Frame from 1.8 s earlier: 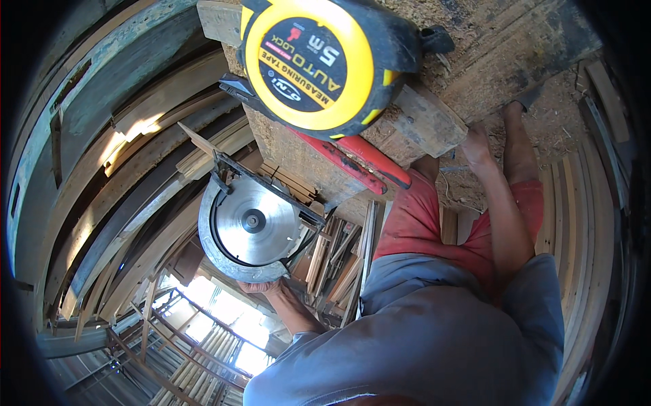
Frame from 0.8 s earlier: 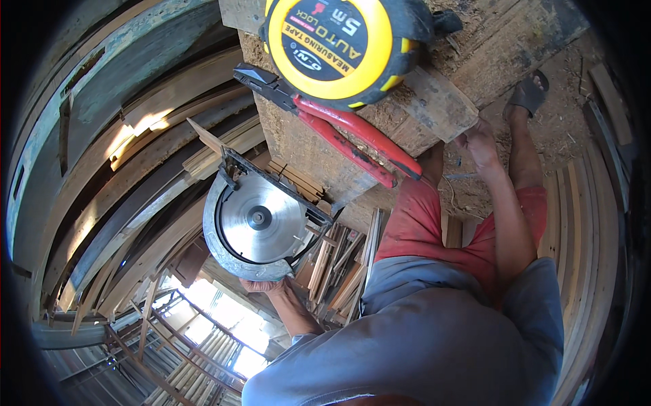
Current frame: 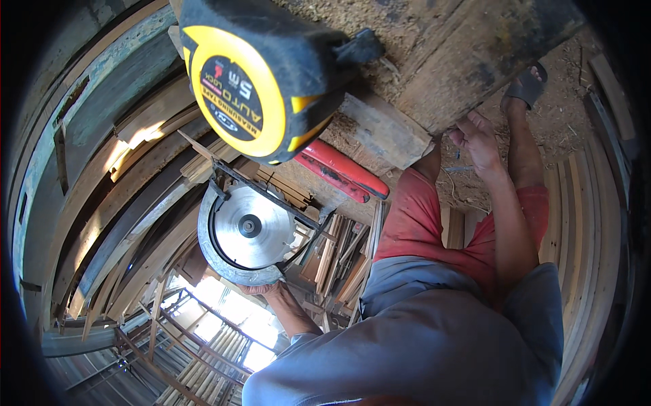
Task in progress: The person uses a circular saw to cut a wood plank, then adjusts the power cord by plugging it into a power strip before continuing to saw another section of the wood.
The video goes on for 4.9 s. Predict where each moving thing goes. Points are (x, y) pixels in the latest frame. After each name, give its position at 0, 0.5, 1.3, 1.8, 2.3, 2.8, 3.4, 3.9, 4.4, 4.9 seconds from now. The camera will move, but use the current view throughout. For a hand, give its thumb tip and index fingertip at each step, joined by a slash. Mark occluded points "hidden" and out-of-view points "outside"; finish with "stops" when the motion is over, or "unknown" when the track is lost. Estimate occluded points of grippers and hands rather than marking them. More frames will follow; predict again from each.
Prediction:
teal circular saw: (250, 226) (261, 214) (250, 228) (251, 223) (258, 248) (351, 315) (350, 306) (304, 293) (306, 272) (307, 271)
black power cord with white plug: (303, 250) (455, 112) (377, 201) (377, 201) (377, 201) (377, 201) (377, 201) (377, 201) (377, 201) (351, 209)
left hand: (233, 276)/(228, 256) (247, 266)/(245, 253) (253, 242)/(236, 212) (299, 230)/(288, 219) (332, 193)/(322, 188) (332, 193)/(319, 192) (329, 192)/(316, 188) (332, 194)/(317, 191) (334, 207)/(320, 201) (356, 191)/(369, 192)
right hand: (458, 115)/(449, 114) (464, 113)/(458, 113) (250, 294)/(244, 275) (254, 231)/(247, 212) (260, 254)/(257, 241) (347, 317)/(354, 307) (350, 313)/(354, 299) (312, 302)/(311, 288) (314, 281)/(309, 268) (315, 279)/(317, 271)

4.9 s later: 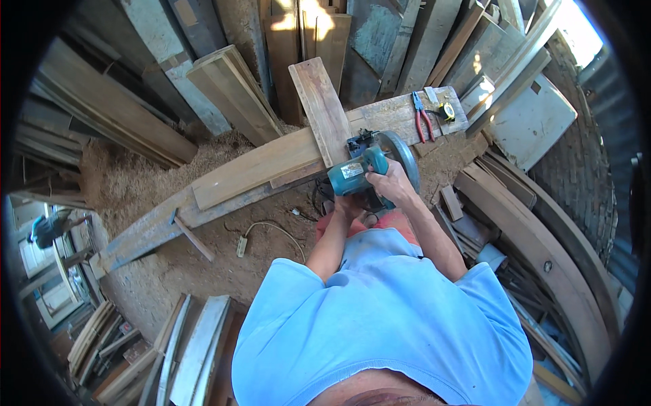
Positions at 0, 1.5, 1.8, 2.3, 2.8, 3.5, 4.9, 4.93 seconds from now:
teal circular saw: (369, 165) (372, 166) (375, 169) (381, 166) (372, 165) (370, 172) (418, 200) (416, 199)
black power cord with white plug: (319, 195) (206, 380) (188, 315) (298, 238) (288, 195) (289, 182) (293, 201) (294, 199)
left hand: (343, 178)/(361, 176) outside (158, 337)/(142, 330) (275, 212)/(260, 194) (300, 176)/(286, 153) (303, 178)/(302, 161) (288, 193)/(283, 171) (289, 193)/(283, 171)
right hand: (369, 176)/(371, 172) (379, 158)/(379, 159) (377, 161)/(379, 165) (378, 165)/(380, 168) (367, 172)/(369, 170) (366, 183)/(369, 179) (400, 194)/(405, 193) (398, 192)/(404, 190)

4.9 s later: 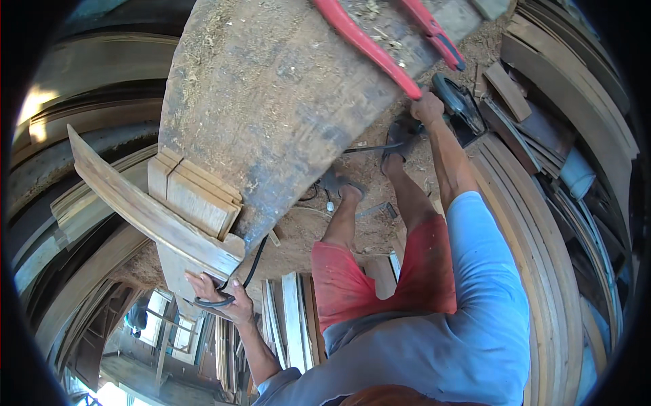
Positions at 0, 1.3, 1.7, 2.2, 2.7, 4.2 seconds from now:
teal circular saw: (453, 106) (420, 101) stops
black power cord with white plug: (244, 279) (220, 274) (256, 296) (268, 341) (288, 344) (251, 372)
short reddish wooden board: (148, 211) (131, 204) stops
left hand: (232, 281)/(201, 273) (247, 267)/(207, 259) (285, 306)/(278, 293) (250, 338)/(253, 334) (271, 362)/(265, 359) (260, 382)/(257, 379)
right hand: (418, 103)/(427, 93) (211, 249)/(194, 232) (237, 299)/(246, 285) (290, 353)/(292, 344) (404, 233)/(407, 221) (286, 322)/(290, 300)

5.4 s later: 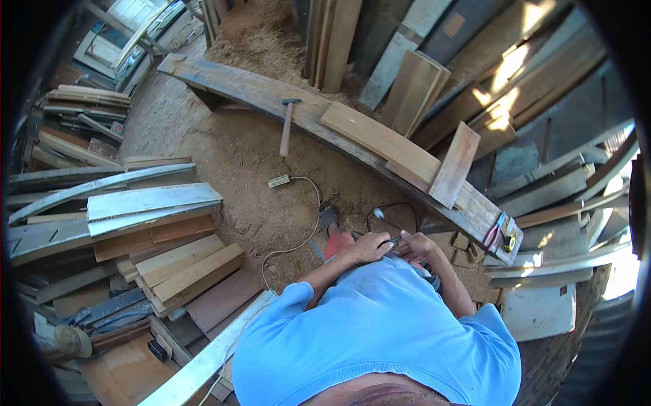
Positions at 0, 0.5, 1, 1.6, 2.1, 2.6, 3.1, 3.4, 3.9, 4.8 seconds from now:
black power cord with white plug: (392, 223) (342, 173) (332, 167) (290, 166) (304, 157) (320, 167) (334, 168) (355, 147) (311, 156) (320, 184)
cream power strip: (279, 181) (279, 181) (279, 181) (279, 181) (279, 181) (279, 181) (279, 181) (278, 183) (279, 193) (339, 211)
wooden-handled hammer: (287, 126) (287, 126) (285, 109) (265, 87) stops
left hand: (390, 247)/(387, 244) (333, 217)/(331, 214) (301, 129)/(301, 133) (274, 145)/(284, 148) (279, 159)/(285, 160) (296, 193)/(294, 196) (323, 188)/(324, 191) (326, 194)/(326, 197) (284, 207)/(286, 210) (290, 172)/(290, 167)
right hand: (403, 228)/(401, 247) (336, 143)/(332, 148) (330, 157)/(328, 160) (298, 172)/(296, 174) (293, 121)/(298, 120) (308, 126)/(310, 118) (303, 124)/(306, 112) (305, 128)/(308, 116) (301, 127)/(303, 121) (328, 195)/(328, 195)

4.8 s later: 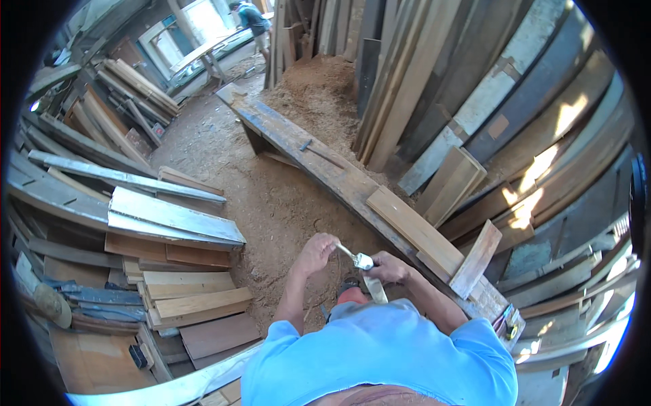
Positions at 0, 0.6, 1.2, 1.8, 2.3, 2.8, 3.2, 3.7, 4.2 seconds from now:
black power cord with white plug: (363, 262) (363, 215) (367, 233) (353, 239) (348, 242) (321, 249) (324, 231) (400, 288) (400, 288)
cream power strip: (375, 289) (343, 256) (328, 222) (347, 233) (339, 241) (239, 223) (259, 198) (313, 210) (313, 210)
left hand: (340, 244)/(341, 240) (351, 258)/(356, 253) (309, 209)/(334, 205) (328, 215)/(352, 214) (338, 228)/(349, 230) (240, 213)/(246, 211) (254, 196)/(259, 194) (339, 268)/(339, 271) (395, 272)/(410, 258)
right hand: (368, 273)/(367, 272) (354, 229)/(357, 225) (365, 241)/(371, 234) (350, 248)/(358, 240) (348, 250)/(356, 239) (419, 298)/(424, 302) (412, 303)/(414, 310) (399, 323)/(399, 326) (413, 322)/(408, 327)

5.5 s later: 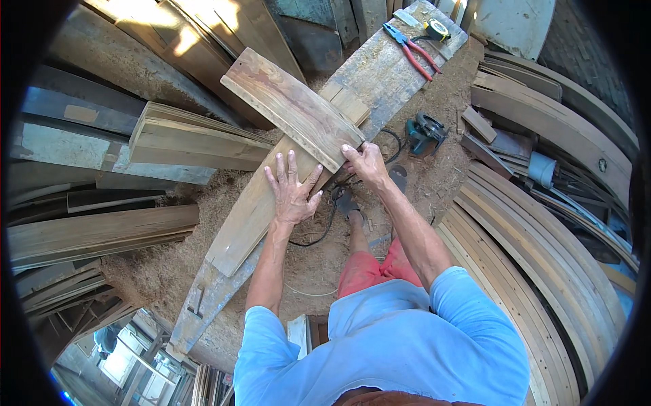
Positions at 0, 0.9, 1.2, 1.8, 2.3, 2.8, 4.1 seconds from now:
left hand: (319, 194)/(323, 165) (316, 195)/(298, 151) unknown
right hand: (344, 147)/(345, 149) (358, 151)/(355, 158) (389, 176)/(389, 183) (351, 147)/(354, 156) (349, 142)/(348, 150) stops

